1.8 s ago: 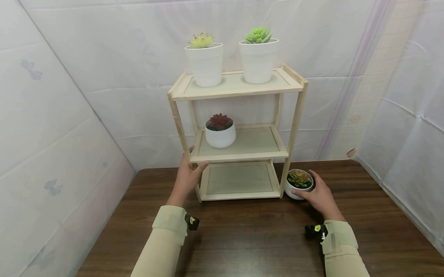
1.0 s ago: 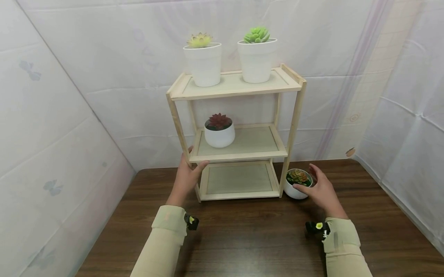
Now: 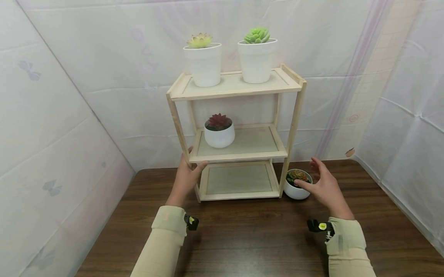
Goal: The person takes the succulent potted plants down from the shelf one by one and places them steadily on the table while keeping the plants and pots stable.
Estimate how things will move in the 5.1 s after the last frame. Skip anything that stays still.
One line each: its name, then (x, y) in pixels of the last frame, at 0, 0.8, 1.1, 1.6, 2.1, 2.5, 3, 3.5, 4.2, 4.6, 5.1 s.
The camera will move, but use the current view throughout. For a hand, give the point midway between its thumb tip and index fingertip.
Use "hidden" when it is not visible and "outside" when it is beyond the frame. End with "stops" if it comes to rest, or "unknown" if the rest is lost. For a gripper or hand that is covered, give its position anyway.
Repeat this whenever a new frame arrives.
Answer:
right hand: (300, 168) (298, 166) (295, 165) (290, 161) (285, 159) (283, 158) (279, 159) (269, 155) (260, 148) (255, 145) (248, 141)

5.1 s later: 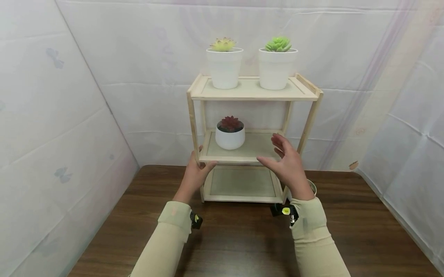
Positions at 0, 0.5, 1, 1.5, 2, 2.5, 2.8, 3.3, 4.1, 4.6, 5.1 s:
right hand: (260, 145) (253, 141) (247, 137) unknown

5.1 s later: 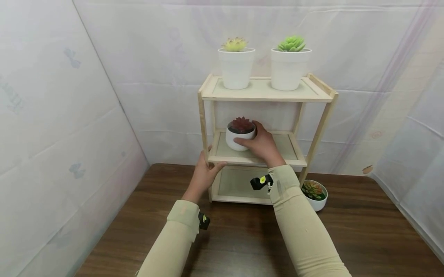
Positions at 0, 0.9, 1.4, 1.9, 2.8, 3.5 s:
red succulent in round white pot: (241, 135) (249, 137) (255, 139) (261, 141) (268, 149) (276, 153)
right hand: (238, 129) (246, 130) (252, 132) (257, 135) (264, 142) (272, 148)

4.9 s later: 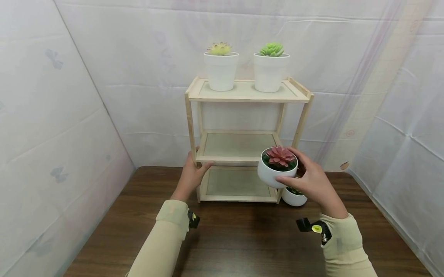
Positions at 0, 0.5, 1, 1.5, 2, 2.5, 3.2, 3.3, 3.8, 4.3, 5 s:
red succulent in round white pot: (278, 168) (283, 175) (289, 180) (294, 186) (297, 192) (300, 195) (304, 201) (305, 202) (305, 206) (306, 211) (306, 214)
right hand: (276, 162) (282, 170) (289, 176) (294, 182) (297, 188) (300, 192) (304, 198) (304, 198) (305, 202) (306, 207) (305, 211)

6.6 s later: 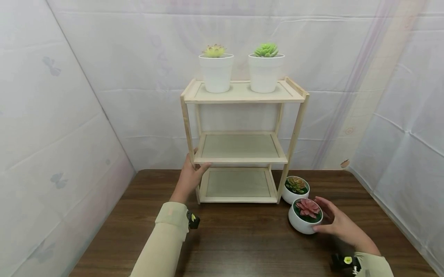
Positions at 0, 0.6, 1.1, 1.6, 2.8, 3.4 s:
right hand: (310, 212) (315, 197) (317, 187) (318, 180) (316, 164) (316, 155)

